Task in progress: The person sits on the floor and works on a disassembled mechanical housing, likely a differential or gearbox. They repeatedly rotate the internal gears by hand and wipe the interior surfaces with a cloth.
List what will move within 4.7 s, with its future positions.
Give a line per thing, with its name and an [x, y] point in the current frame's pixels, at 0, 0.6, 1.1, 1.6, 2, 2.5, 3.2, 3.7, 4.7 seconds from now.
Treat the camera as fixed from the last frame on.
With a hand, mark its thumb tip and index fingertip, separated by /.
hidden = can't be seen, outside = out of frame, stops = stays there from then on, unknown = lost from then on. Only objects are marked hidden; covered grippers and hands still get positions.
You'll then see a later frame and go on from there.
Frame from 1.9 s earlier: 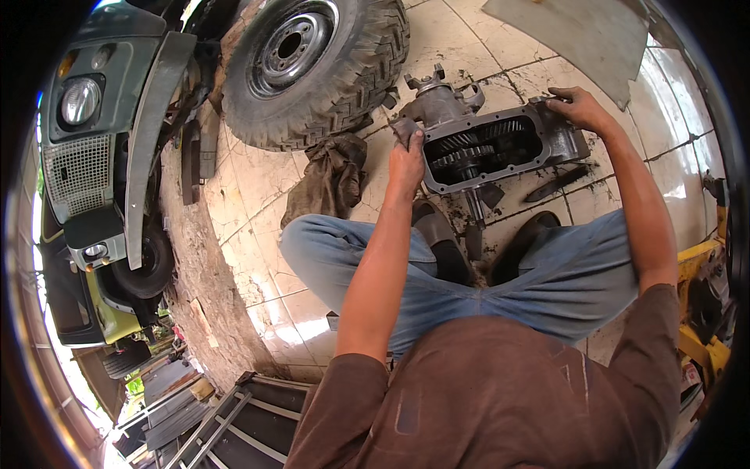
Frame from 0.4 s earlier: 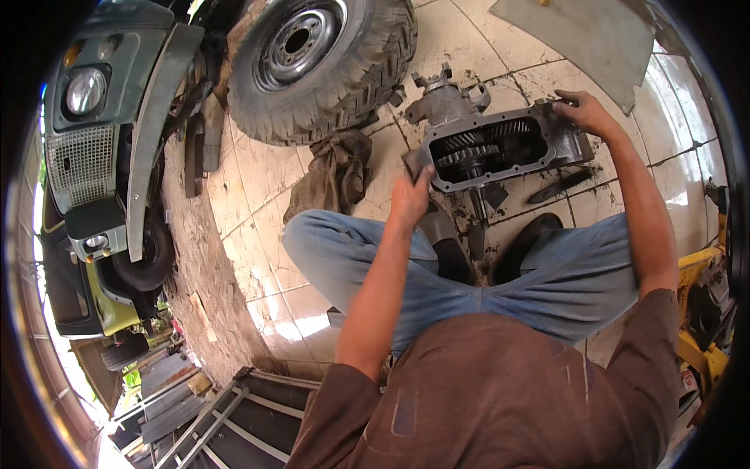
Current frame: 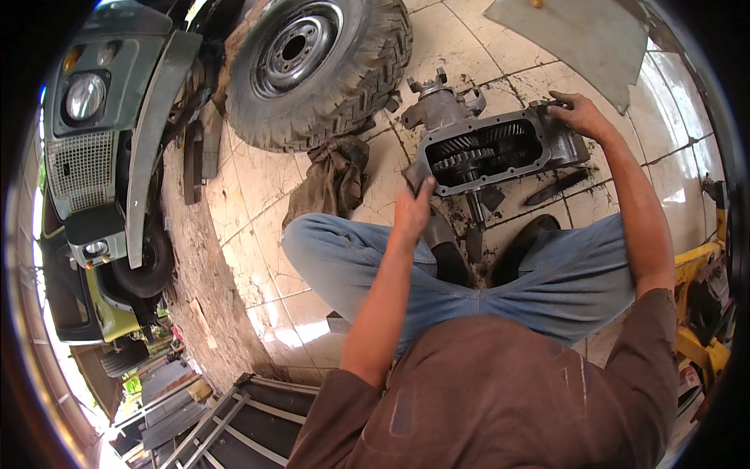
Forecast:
small folded piece of gray sandpaper: [415, 175] [405, 139] [397, 182] [406, 180] [422, 179] [436, 182] [437, 188] [409, 160] [417, 136]
left hand: [430, 175]/[421, 168] [422, 145]/[414, 149] [404, 176]/[406, 178] [410, 189]/[404, 183] [427, 183]/[423, 185] [442, 183]/[437, 189] [445, 186]/[435, 189] [421, 157]/[409, 165] [427, 138]/[418, 148]

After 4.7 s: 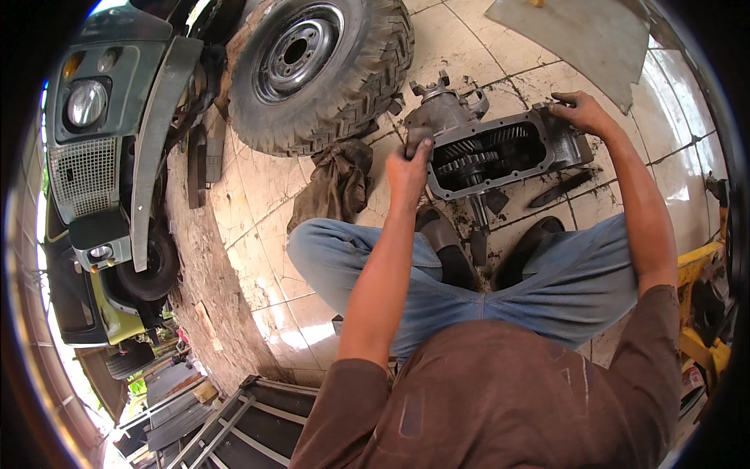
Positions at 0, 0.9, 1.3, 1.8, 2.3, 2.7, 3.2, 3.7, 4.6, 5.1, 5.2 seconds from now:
small folded piece of gray sandpaper: [418, 140] [419, 145] [416, 146] [417, 140] [421, 140] [420, 140] [416, 156] [421, 135] [428, 132] [425, 138] [431, 125]

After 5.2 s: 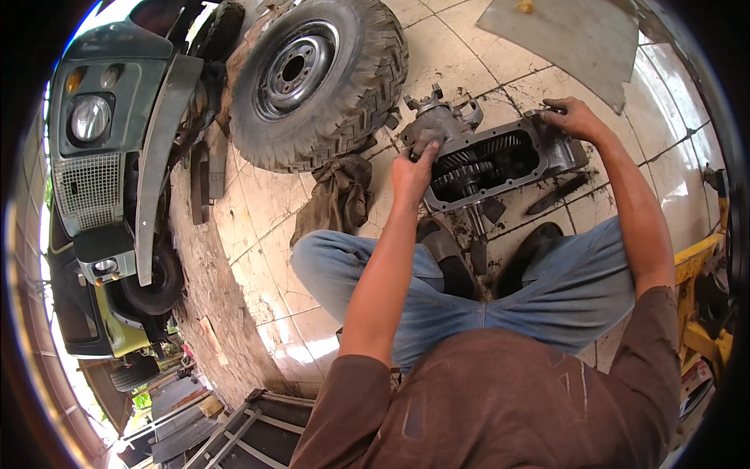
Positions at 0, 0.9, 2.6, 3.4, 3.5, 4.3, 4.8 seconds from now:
small folded piece of gray sandpaper: [428, 140] [436, 136] [416, 164] [416, 157] [420, 175] [416, 159] [422, 145]
left hand: [436, 147]/[418, 154] [444, 144]/[416, 144] [427, 174]/[397, 177] [427, 164]/[398, 170] [428, 174]/[401, 179] [428, 160]/[393, 163] [433, 150]/[395, 154]

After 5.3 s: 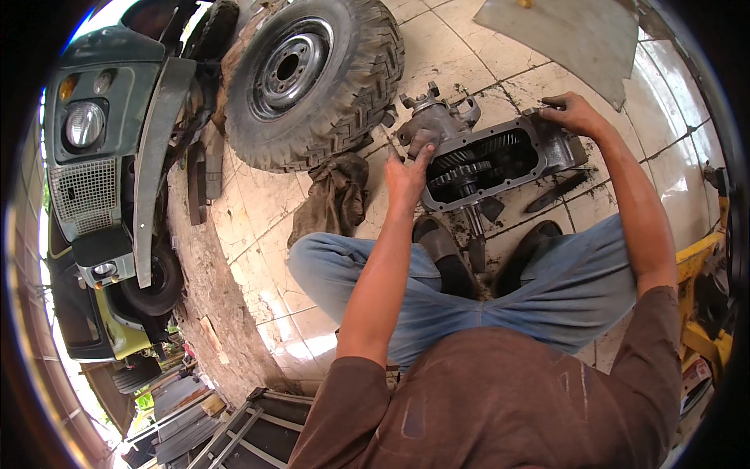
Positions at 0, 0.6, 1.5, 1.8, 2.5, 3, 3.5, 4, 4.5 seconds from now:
small folded piece of gray sandpaper: [423, 141] [410, 166] [414, 160] [417, 175] [417, 154] [421, 149] [416, 176] [399, 182] [454, 231]
left hand: [433, 150]/[393, 150] [418, 170]/[385, 174] [425, 167]/[390, 173] [426, 174]/[394, 179] [425, 155]/[397, 161] [429, 153]/[391, 158] [425, 182]/[415, 184] [398, 191]/[395, 183] [439, 223]/[432, 218]
right hand: [545, 114]/[546, 100] [544, 112]/[547, 100] [543, 114]/[547, 100] [545, 114]/[548, 100] [545, 114]/[547, 100] [544, 115]/[547, 104] [549, 116]/[551, 96] [541, 106]/[532, 79] [478, 245]/[461, 215]

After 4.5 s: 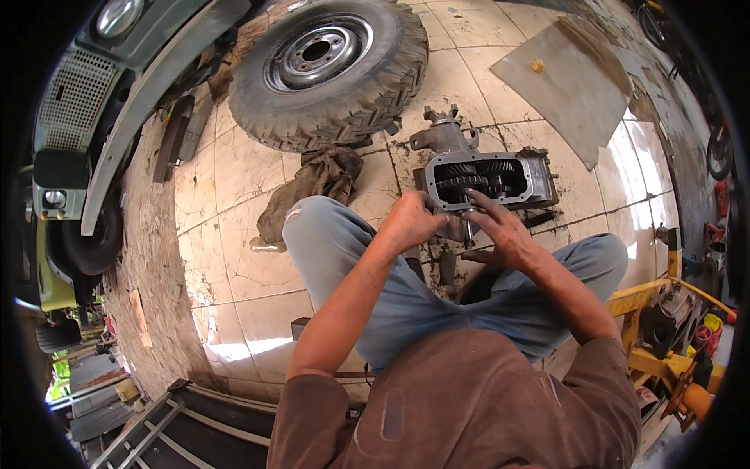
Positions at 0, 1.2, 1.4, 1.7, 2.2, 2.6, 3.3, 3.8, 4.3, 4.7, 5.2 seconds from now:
small folded piece of gray sandpaper: [455, 227] [479, 209] [476, 209] [467, 211] [471, 209] [470, 210] [462, 214] [439, 212] [443, 206] [445, 202] [475, 209]
left hand: [443, 218]/[434, 214] [420, 148]/[414, 150] [418, 153]/[413, 155] [412, 148]/[409, 147] [429, 152]/[420, 156] [437, 141]/[418, 143] [444, 148]/[426, 136] [439, 148]/[420, 136] [445, 149]/[426, 137] stops
right hand: [473, 244]/[467, 212] [495, 225]/[483, 205] [488, 228]/[474, 206] [485, 232]/[466, 212] [481, 229]/[466, 209] [479, 236]/[466, 214] [471, 238]/[457, 215] [456, 238]/[441, 215] unknown

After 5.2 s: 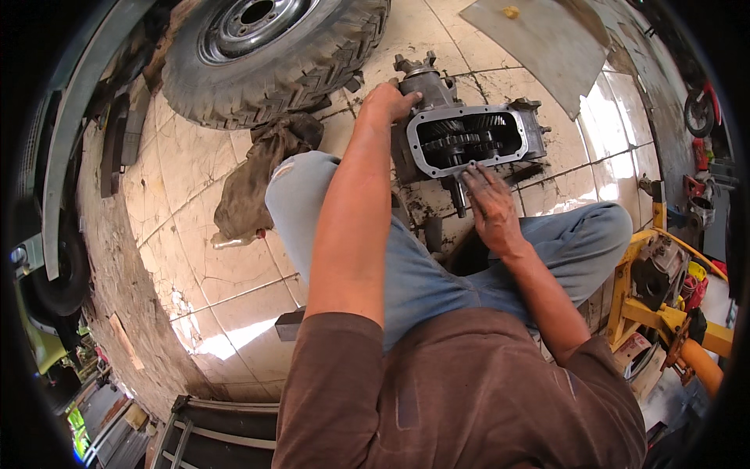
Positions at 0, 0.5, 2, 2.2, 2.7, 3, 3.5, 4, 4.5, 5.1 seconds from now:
small folded piece of gray sandpaper: [468, 171] [457, 172] [465, 172] [439, 169] [424, 159] [428, 165] [431, 164] [445, 175] [426, 159] [441, 171]
right hand: [472, 200]/[462, 174] [463, 202]/[452, 178] [474, 204]/[463, 174] [454, 201]/[443, 171] [444, 194]/[427, 163] [448, 198]/[432, 169] [446, 195]/[434, 165] [459, 203]/[444, 173] [444, 192]/[431, 162] [451, 198]/[439, 168]

